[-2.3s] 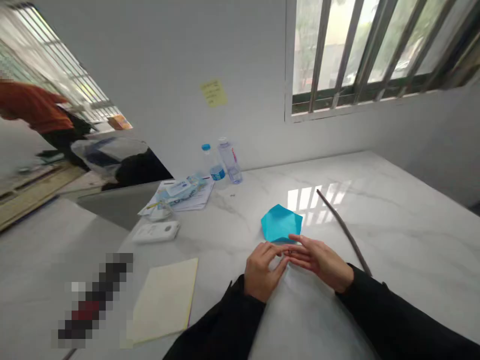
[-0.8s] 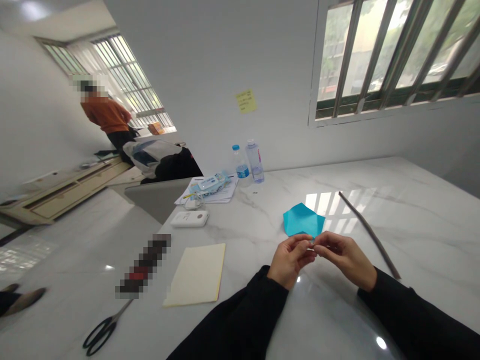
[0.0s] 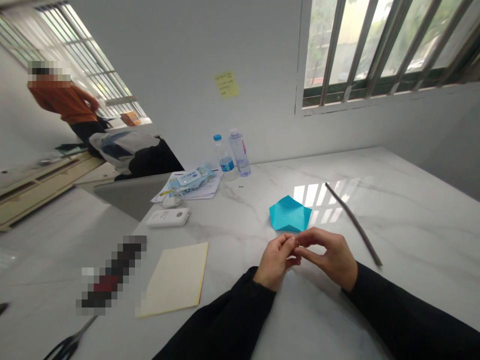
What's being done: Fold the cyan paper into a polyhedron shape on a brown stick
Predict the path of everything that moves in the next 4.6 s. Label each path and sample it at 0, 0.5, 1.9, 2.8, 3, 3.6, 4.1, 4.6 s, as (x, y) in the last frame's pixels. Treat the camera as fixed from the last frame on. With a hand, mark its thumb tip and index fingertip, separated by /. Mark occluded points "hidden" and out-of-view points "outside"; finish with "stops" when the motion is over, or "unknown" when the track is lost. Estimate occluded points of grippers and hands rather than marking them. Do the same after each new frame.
cyan folded paper: (290, 214) (290, 214) (292, 242) (291, 225) (293, 226) stops
small metal pin: (295, 246) (298, 241) hidden (300, 232) (301, 231) stops
left hand: (300, 237)/(300, 243) (298, 233)/(301, 243) (281, 217)/(281, 214) (285, 217)/(288, 213) (289, 218)/(292, 214) stops
right hand: (296, 249)/(295, 243) (298, 239)/(298, 240) (308, 231)/(310, 232) (300, 235)/(300, 236) (302, 231)/(301, 232) stops

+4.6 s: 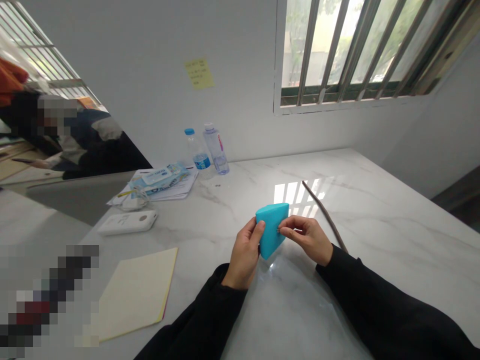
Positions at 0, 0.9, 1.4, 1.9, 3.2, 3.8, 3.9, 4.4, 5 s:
cyan folded paper: (271, 228) (280, 227) (283, 226) hidden (288, 230) stops
brown stick: (328, 216) (328, 216) (328, 216) (328, 216) hidden (271, 291) (275, 292) (276, 296) (275, 300)
small metal pin: (278, 229) (280, 232) (280, 234) hidden (293, 234) (288, 225) (287, 223) hidden hidden
left hand: (267, 220)/(272, 216) (271, 224)/(278, 215) (268, 225)/(278, 214) (313, 235)/(326, 225) (282, 238)/(283, 229) (289, 241)/(290, 232) (289, 242)/(290, 233) (287, 241)/(289, 236) (282, 239)/(286, 233)
right hand: (279, 230)/(279, 231) (281, 233)/(289, 215) (282, 234)/(286, 229) unknown

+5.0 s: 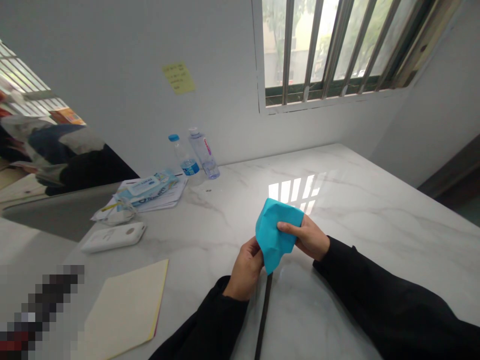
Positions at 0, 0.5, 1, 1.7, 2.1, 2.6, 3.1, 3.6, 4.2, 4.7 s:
cyan folded paper: (277, 231) (277, 230) (276, 233) (277, 230) (279, 231) (279, 227) (276, 233) (275, 231) (295, 213) (312, 241)
brown stick: (265, 308) (262, 309) (264, 312) (266, 304) (262, 306) (259, 303) (260, 311) (264, 311) (261, 275) (282, 262)
left hand: (273, 242)/(279, 235) (273, 241)/(279, 232) (277, 245)/(278, 234) (280, 247)/(280, 236) (277, 244)/(280, 237) (272, 240)/(277, 233) (278, 245)/(280, 239) (282, 250)/(280, 236) (278, 245)/(276, 243) (290, 261)/(293, 258)
right hand: (278, 225)/(271, 217) (280, 224)/(272, 215) (279, 227)/(271, 216) (279, 225)/(271, 215) (280, 224)/(274, 214) (283, 224)/(274, 208) (278, 227)/(271, 217) (278, 226)/(274, 216) (298, 216)/(284, 208) (308, 232)/(297, 233)

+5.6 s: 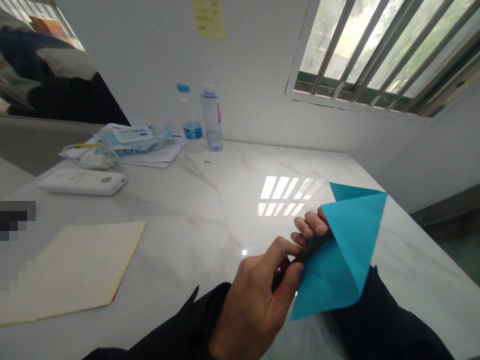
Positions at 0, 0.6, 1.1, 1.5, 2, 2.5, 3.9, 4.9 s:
cyan folded paper: (342, 250) (334, 244) (296, 215) (289, 215) (287, 213) (286, 214) (281, 216) (285, 215)
brown stick: (299, 259) (306, 254) hidden hidden hidden hidden hidden (251, 322)
left hand: (302, 264)/(303, 268) (305, 258)/(303, 270) (293, 248)/(283, 249) (288, 251)/(279, 233) (287, 248)/(276, 239) (281, 252)/(274, 243) (283, 242)/(271, 260) (283, 246)/(277, 240)
right hand: (329, 218)/(318, 238) (319, 219)/(305, 230) (305, 210)/(293, 200) (298, 206)/(288, 198) (296, 205)/(287, 199) (294, 207)/(286, 198) (292, 205)/(282, 197) (296, 206)/(281, 199)

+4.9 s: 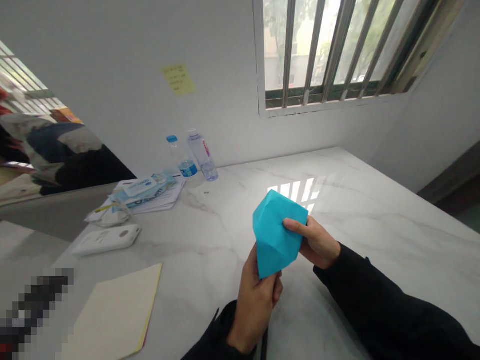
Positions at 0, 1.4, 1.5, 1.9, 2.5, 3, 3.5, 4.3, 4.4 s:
cyan folded paper: (278, 231) (310, 256) (312, 258) (298, 265) (264, 242) (269, 235) (267, 232) stops
brown stick: (265, 342) (286, 260) (279, 261) (266, 251) (256, 224) (257, 234) (265, 237) (258, 255) (259, 256)
left hand: (283, 261)/(279, 255) (308, 255)/(309, 253) (309, 256)/(307, 252) (295, 248)/(293, 253) (259, 234)/(258, 238) (256, 235)/(259, 237) (266, 244)/(263, 247) (264, 238)/(261, 234) (264, 238)/(263, 235)

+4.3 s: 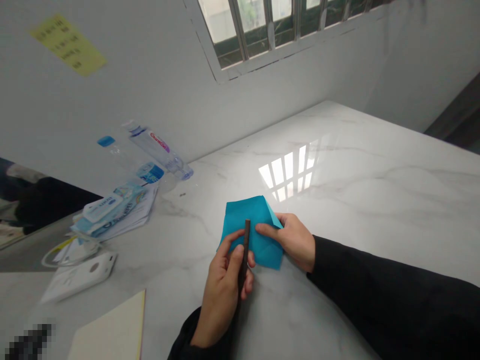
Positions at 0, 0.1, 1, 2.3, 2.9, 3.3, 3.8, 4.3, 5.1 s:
cyan folded paper: (251, 230) (251, 229) (243, 230) (249, 234) (250, 237) (250, 236) (252, 230) (245, 249) (251, 271)
brown stick: (244, 264) (245, 265) (245, 268) (244, 290) (247, 246) (247, 245) (242, 270) (256, 306) (224, 359)
left hand: (246, 244)/(246, 234) (247, 243)/(249, 235) (247, 248)/(261, 260) (245, 250)/(254, 264) (257, 248)/(256, 264) (256, 248)/(255, 266) (246, 249)/(250, 261) (254, 255)/(275, 264) (256, 283)/(270, 280)
right hand: (252, 226)/(253, 229) (252, 226)/(253, 228) (265, 232)/(251, 229) (254, 235)/(260, 241) (251, 240)/(253, 243) (250, 238)/(253, 240) (254, 231)/(260, 237) (262, 242)/(259, 238) (260, 248)/(259, 256)

